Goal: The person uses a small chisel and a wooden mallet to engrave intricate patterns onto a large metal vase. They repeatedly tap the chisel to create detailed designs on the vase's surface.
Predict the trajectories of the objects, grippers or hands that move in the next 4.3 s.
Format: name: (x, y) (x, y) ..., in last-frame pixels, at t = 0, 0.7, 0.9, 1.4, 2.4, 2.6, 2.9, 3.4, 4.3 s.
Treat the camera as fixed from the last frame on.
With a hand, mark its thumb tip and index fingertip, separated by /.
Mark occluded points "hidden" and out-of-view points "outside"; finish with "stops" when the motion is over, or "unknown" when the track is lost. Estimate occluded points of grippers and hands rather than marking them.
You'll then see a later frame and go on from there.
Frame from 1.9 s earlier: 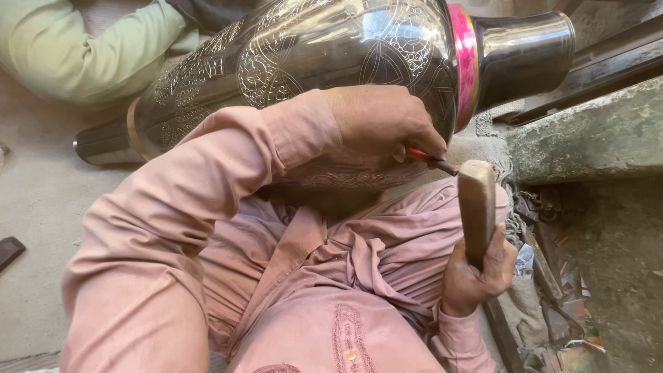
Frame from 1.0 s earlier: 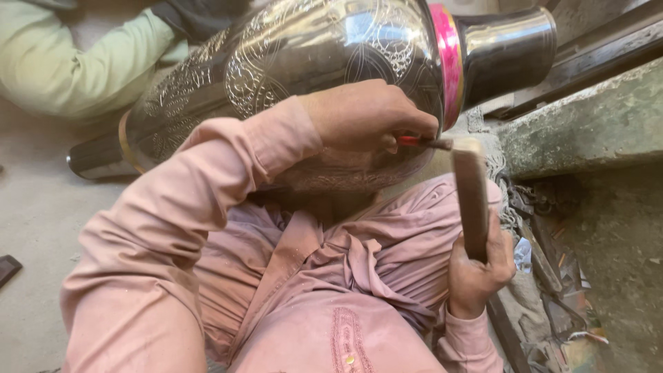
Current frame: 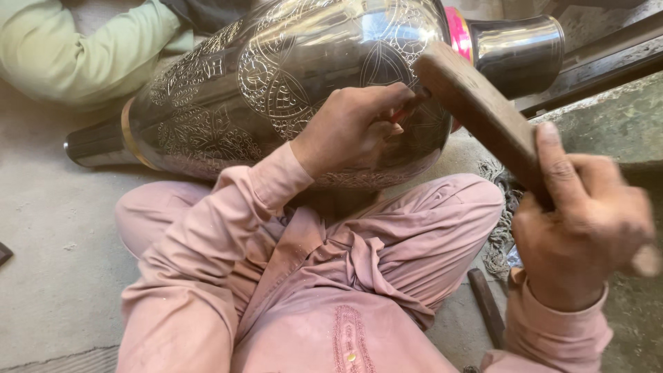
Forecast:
small red-handled chisel: (406, 107) (366, 119) (356, 122) (424, 116) (438, 127) (435, 114) (436, 118) (372, 115) (373, 116)
flat wooden mallet stick: (513, 145) (463, 158) (472, 144) (536, 160) (484, 174) (481, 169) (534, 164) (495, 144) (492, 150)
left hand: (399, 126)/(409, 96) (369, 134)/(359, 117) (377, 128)/(366, 114) (415, 132)/(424, 120) (412, 139)/(447, 124) (407, 131)/(444, 106) (405, 129)/(444, 109) (386, 126)/(378, 89) (385, 125)/(379, 101)
right hand: (545, 172)/(549, 142) (484, 149)/(457, 115) (515, 152)/(497, 116) (549, 187)/(575, 159) (489, 206)/(508, 178) (481, 205)/(503, 170) (517, 192)/(550, 163) (546, 158)/(526, 132) (545, 172)/(527, 140)

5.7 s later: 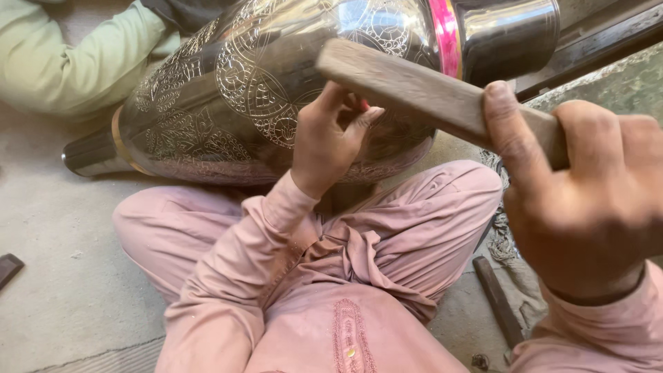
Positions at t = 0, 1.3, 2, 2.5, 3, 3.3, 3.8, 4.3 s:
small red-handled chisel: (362, 104) (311, 185) (386, 208) (345, 141) (375, 91) (382, 90) (356, 114) (359, 105)
flat wooden mallet stick: (477, 116) (505, 179) (531, 163) (537, 161) (495, 128) (520, 70) (455, 128) (486, 76)
left hand: (377, 110)/(365, 89) (335, 173)/(319, 168) (392, 206)/(401, 198) (363, 150)/(348, 124) (387, 111)/(375, 72) (382, 108)/(386, 72) (373, 115)/(353, 102) (379, 110)/(354, 97)
right hand: (537, 131)/(505, 90) (491, 198)/(526, 182) (508, 185)/(548, 176) (506, 182)/(535, 155) (513, 146)/(513, 99) (547, 104)/(544, 59) (437, 115)/(403, 76) (486, 66)/(449, 31)

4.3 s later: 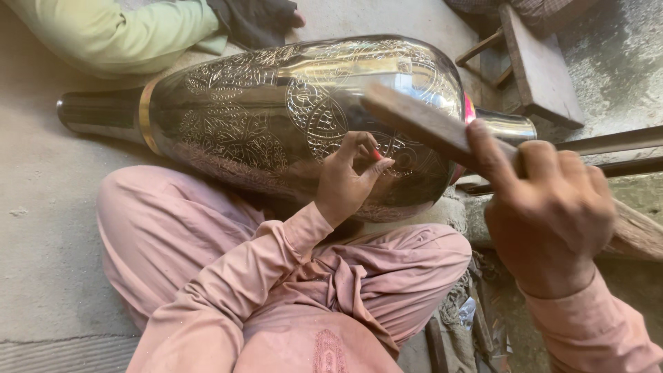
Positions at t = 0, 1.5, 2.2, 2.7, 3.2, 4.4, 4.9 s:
small red-handled chisel: (374, 152) (428, 191) (412, 154) (411, 156) (411, 158) hidden (376, 153)
flat wooden mallet stick: (497, 161) (488, 251) (504, 191) (463, 208) (504, 199) (475, 199) (503, 170)
left hand: (390, 162)/(373, 145) (403, 185)/(431, 189) (398, 168)/(422, 147) (364, 166)/(355, 157) (399, 171)/(419, 159) (373, 166)/(368, 150) (391, 164)/(376, 145)
right hand: (499, 154)/(478, 121) (472, 256)/(503, 243) (527, 222)/(538, 192) (445, 191)/(433, 164) (530, 224)/(534, 201) (469, 190)/(459, 161) (523, 177)/(509, 145)

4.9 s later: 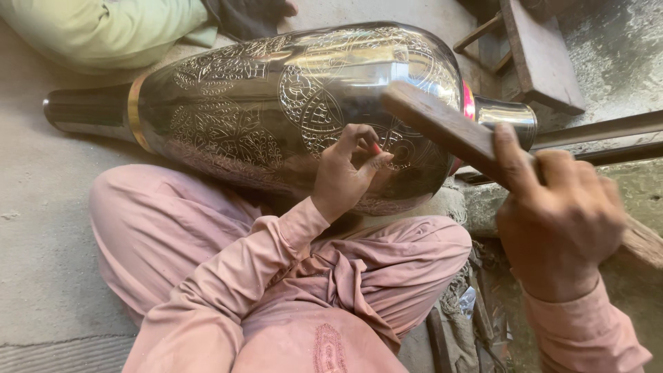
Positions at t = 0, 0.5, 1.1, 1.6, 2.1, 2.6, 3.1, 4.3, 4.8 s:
small red-handled chisel: (373, 146) (394, 146) (406, 147) (395, 148) (384, 149) (429, 176) (374, 150) hidden (355, 249)
flat wooden mallet stick: (502, 161) (493, 180) (499, 187) (466, 195) (484, 176) (488, 217) (476, 191) (471, 198) (501, 190)
left hand: (389, 156)/(373, 138) (399, 154)/(416, 138) (406, 159)/(418, 144) (371, 160)/(359, 144) (387, 160)/(396, 132) (406, 179)/(439, 172) (391, 160)/(375, 142) (373, 166)/(361, 153) (347, 252)/(358, 247)
right hand: (523, 168)/(508, 135) (541, 196)/(530, 170) (532, 202)/(546, 174) (466, 180)/(451, 146) (537, 184)/(518, 156) (492, 239)/(513, 219) (493, 202)/(501, 173) (509, 215)/(499, 186) (459, 198)/(489, 193)

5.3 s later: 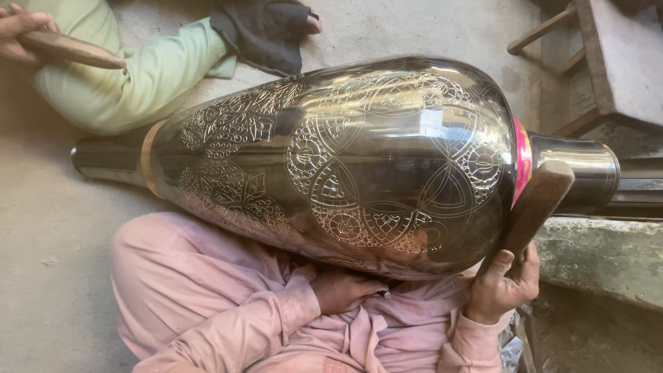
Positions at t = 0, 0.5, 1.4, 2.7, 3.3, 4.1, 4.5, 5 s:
small red-handled chisel: (381, 293) (379, 281) (373, 279) (387, 171) (397, 166) (409, 159) (420, 150) (434, 150)
flat wooden mallet stick: (528, 220) (514, 201) (494, 196) (504, 189) (512, 260) (566, 240) (567, 202) (583, 199)
left hand: (373, 295)/(391, 286) (372, 282)/(395, 272) (373, 285)/(387, 277) (414, 175)/(391, 166) (405, 169)/(392, 159) (429, 162)/(418, 140) (441, 164)/(428, 137) (453, 165)/(445, 138)
right hand: (506, 253)/(525, 229) (490, 233)/(512, 213) (463, 233)/(511, 211) (473, 229)/(505, 206) (541, 260)/(511, 236) (558, 229)/(538, 182) (621, 234)/(575, 186) (627, 238)/(595, 181)

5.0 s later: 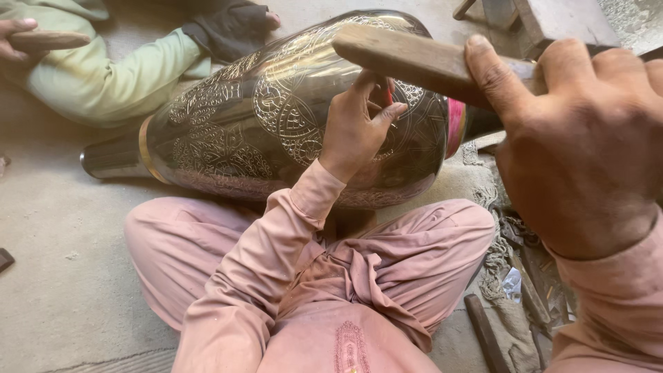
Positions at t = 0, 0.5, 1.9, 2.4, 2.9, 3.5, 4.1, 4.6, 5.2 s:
small red-handled chisel: (387, 93) (392, 85) (413, 99) (416, 111) (417, 84) (438, 108) (442, 122) (440, 131) (438, 144)
flat wooden mallet stick: (492, 81) (497, 70) (516, 96) (496, 124) (502, 97) (534, 118) (487, 139) (508, 152) (473, 155)
left hand: (406, 104)/(393, 80) (410, 108)/(398, 75) (417, 127)/(424, 89) (409, 135)/(420, 107) (408, 113)/(433, 70) (417, 131)/(454, 103) (415, 138)/(449, 122) (411, 143)/(446, 138) (408, 152)/(439, 148)
right hand: (533, 103)/(495, 62) (561, 110)/(518, 53) (537, 109)/(535, 82) (517, 147)/(532, 98) (494, 152)/(544, 102) (520, 170)/(556, 128) (472, 177)/(508, 149) (467, 178)/(506, 157) (458, 176)/(488, 160)

